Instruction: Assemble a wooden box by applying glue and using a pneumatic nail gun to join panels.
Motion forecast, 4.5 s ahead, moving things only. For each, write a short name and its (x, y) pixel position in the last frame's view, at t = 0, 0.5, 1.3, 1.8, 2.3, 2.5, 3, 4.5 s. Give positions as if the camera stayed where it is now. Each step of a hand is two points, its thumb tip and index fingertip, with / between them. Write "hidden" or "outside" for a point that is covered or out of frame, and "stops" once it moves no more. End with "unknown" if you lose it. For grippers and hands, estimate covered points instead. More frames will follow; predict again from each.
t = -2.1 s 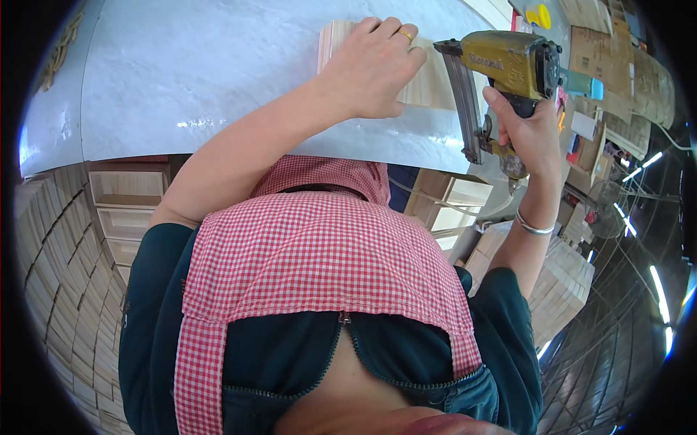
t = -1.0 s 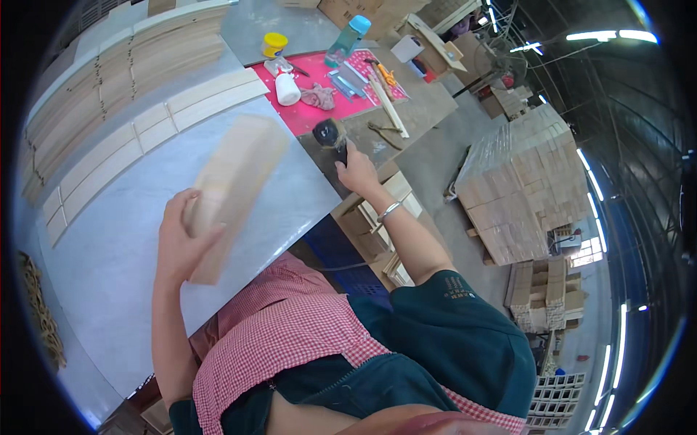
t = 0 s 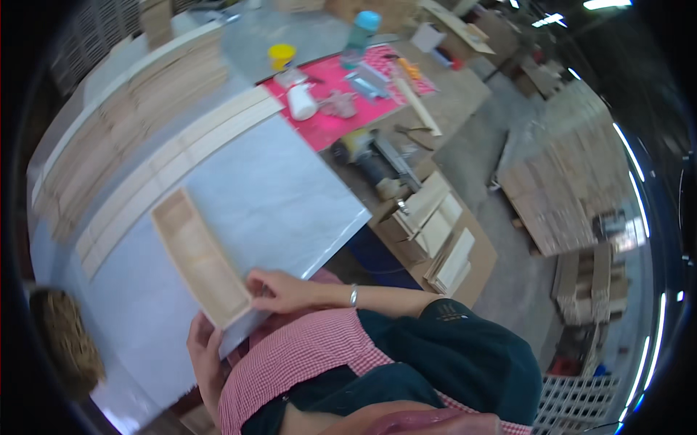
long wooden box: (202, 259) (196, 259) outside outside outside outside outside hidden
left hand: (221, 334)/(209, 308) (232, 325)/(210, 303) (241, 413)/(237, 413) outside outside outside outside (144, 325)/(129, 308)
right hand: (257, 303)/(256, 291) (249, 302)/(249, 292) (258, 265)/(257, 263) (253, 254)/(257, 252) (252, 230)/(258, 227) (251, 229)/(256, 225) (250, 230)/(253, 224) (261, 142)/(252, 133)

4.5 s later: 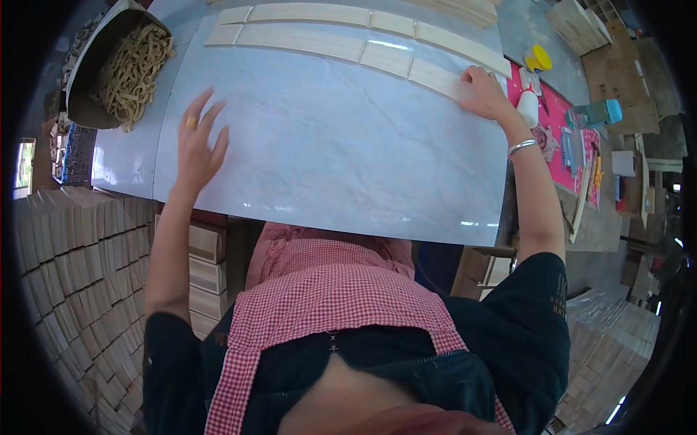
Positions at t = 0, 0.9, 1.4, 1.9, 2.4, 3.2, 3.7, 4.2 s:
foldable wooden strip frame: (354, 50) (383, 80) (354, 131) (356, 131) (359, 132) (354, 153) (311, 175) (340, 171)
left hand: (219, 129)/(222, 102) (231, 119)/(233, 112) (272, 117)/(274, 109) (293, 125)/(288, 115) (287, 173)/(278, 117) (293, 184)/(288, 131) (292, 206)/(288, 149) (281, 202)/(272, 143)
right hand: (466, 99)/(466, 84) (467, 143)/(468, 129) (380, 176)/(380, 162) (354, 167)/(368, 160) (353, 170)/(367, 163) (253, 154)/(250, 138) (174, 88)/(175, 87) (217, 53)/(219, 52)

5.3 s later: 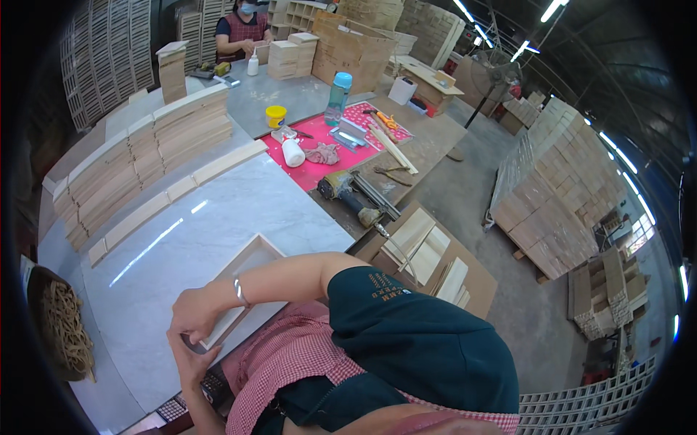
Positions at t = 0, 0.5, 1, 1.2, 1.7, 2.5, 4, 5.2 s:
foldable wooden strip frame: (242, 299) (235, 288) (234, 288) (239, 285) (233, 284) (232, 286) (226, 281) (209, 290)
tan rubber band: hidden (220, 302) (253, 303) (256, 299) (242, 300) hidden (254, 279) (221, 319)
white glue bottle with red nozzle: (293, 152) (293, 152) (293, 152) (293, 152) (293, 152) (293, 152) (317, 145) (218, 285)
left hand: (216, 350)/(178, 318) (220, 339)/(181, 308) (218, 347)/(177, 312) (217, 340)/(181, 307) (195, 330)/(193, 325) (194, 337)/(187, 326) (237, 304)/(233, 292) (273, 305)/(253, 288)
right hand: (196, 338)/(194, 333) (261, 322)/(262, 316) (292, 243)/(271, 228) (295, 249)/(279, 233) (291, 248)/(280, 231) (295, 261)/(287, 249) (312, 155)/(330, 141) (222, 277)/(215, 254)

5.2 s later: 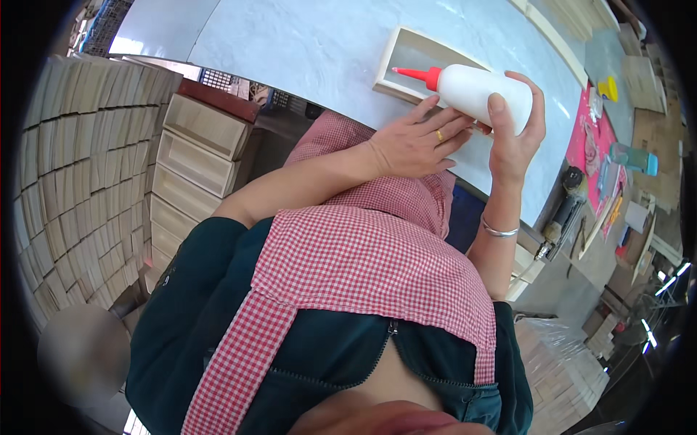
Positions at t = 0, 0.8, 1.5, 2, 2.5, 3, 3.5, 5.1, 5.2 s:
foldable wooden strip frame: (433, 67) (437, 81) (449, 81) (455, 86) (454, 87) (455, 85) (460, 84) (457, 83) (444, 86)
tan rubber band: (401, 95) (399, 96) (399, 96) (470, 127) (465, 125) (461, 121) (403, 88) (443, 106) (442, 106)
white glue bottle with red nozzle: (479, 94) (472, 74) (503, 68) (558, 121) (578, 149) (572, 183) (508, 139) (570, 195) (573, 190)
left hand: (451, 160)/(468, 130) (452, 159)/(467, 131) (448, 158)/(464, 130) (445, 156)/(457, 130) (445, 154)/(451, 130) (446, 152)/(452, 129) (443, 160)/(451, 141) (433, 158)/(442, 132) (429, 158)/(439, 133)
right hand: (489, 96)/(509, 76) (475, 77)/(500, 57) (509, 67)/(530, 58) (565, 121)/(578, 122) (585, 147)/(593, 153) (581, 182)/(590, 180) (523, 142)/(535, 134) (576, 194)/(580, 196) (581, 193)/(586, 195)

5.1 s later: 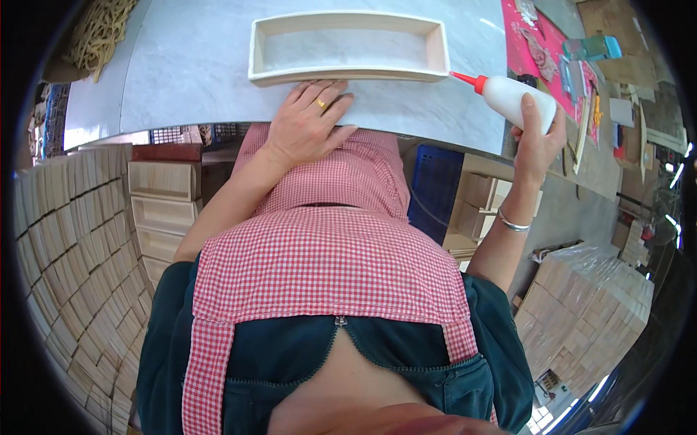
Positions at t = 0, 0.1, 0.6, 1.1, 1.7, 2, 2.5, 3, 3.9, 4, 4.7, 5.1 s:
foldable wooden strip frame: (348, 48) (337, 57) (337, 57) (337, 57) (337, 57) (337, 57) (337, 57) (331, 75) (321, 78) (333, 78) (342, 82) (347, 82)
tan rubber band: (348, 76) (348, 77) (347, 78) (346, 80) (346, 80) (346, 80) (346, 80) (334, 77) (320, 80) (332, 80) (340, 84) (346, 84)
white glue bottle with red nozzle: (516, 102) (520, 97) (534, 28) (526, 34) stops
thin wooden panel: hidden hidden hidden (520, 202) (508, 228) (571, 226) (340, 36) (328, 44) (327, 46) (340, 49) (343, 51) (351, 50)
left hand: (349, 129)/(346, 101) (345, 131)/(343, 102) (312, 136)/(323, 114) (314, 89)/(333, 42) (314, 87)/(335, 51) (309, 85)/(324, 49) (242, 97)/(227, 81) (253, 86)/(243, 78) (241, 88)/(233, 82) (240, 88)/(232, 82) (231, 95)/(224, 88) (267, 78)/(259, 55)
right hand: (522, 99)/(531, 99) (531, 96)/(540, 97) (525, 30)/(539, 43) (541, 196)/(541, 205) (496, 220)/(493, 240) (544, 214)/(545, 228) (423, 80)/(412, 8) (406, 66)/(379, 12) (388, 80)/(377, 29) (410, 73)/(411, 31) (437, 87)/(439, 84) (442, 69)/(442, 67)

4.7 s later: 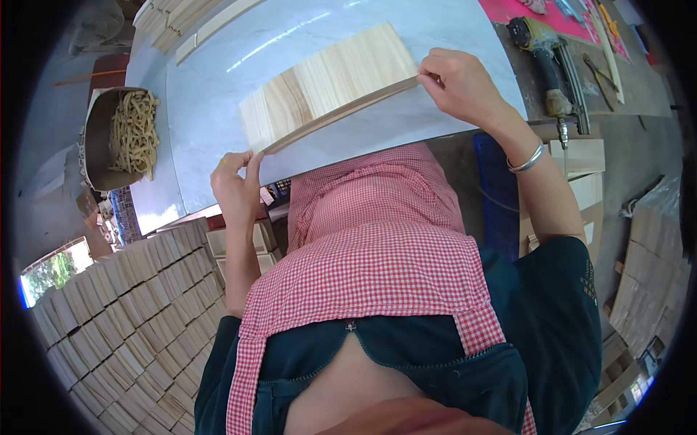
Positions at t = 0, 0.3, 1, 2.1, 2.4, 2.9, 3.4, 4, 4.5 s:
yellow pneumatic nail gun: (548, 63) (548, 63) (548, 63) (548, 63) (548, 63) (546, 60) (548, 56) (540, 76) (499, 83)
foldable wooden strip frame: (340, 114) (342, 113) (382, 100) hidden hidden hidden hidden hidden (327, 124)
left hand: (257, 160)/(250, 156) (272, 140)/(257, 126) (382, 96)/(369, 72) (380, 95)/(364, 75) (385, 95)/(367, 76) (390, 87)/(370, 73) (393, 85)/(371, 72) (402, 78)/(379, 61) (405, 81)/(382, 56)
right hand: (427, 77)/(428, 74) (421, 58)/(421, 56) (389, 37)/(393, 39) (421, 90)/(420, 87) (421, 87)/(424, 85) (546, 81)/(558, 84) (538, 70)/(548, 73) (538, 106)/(549, 89) (493, 93)/(508, 88)

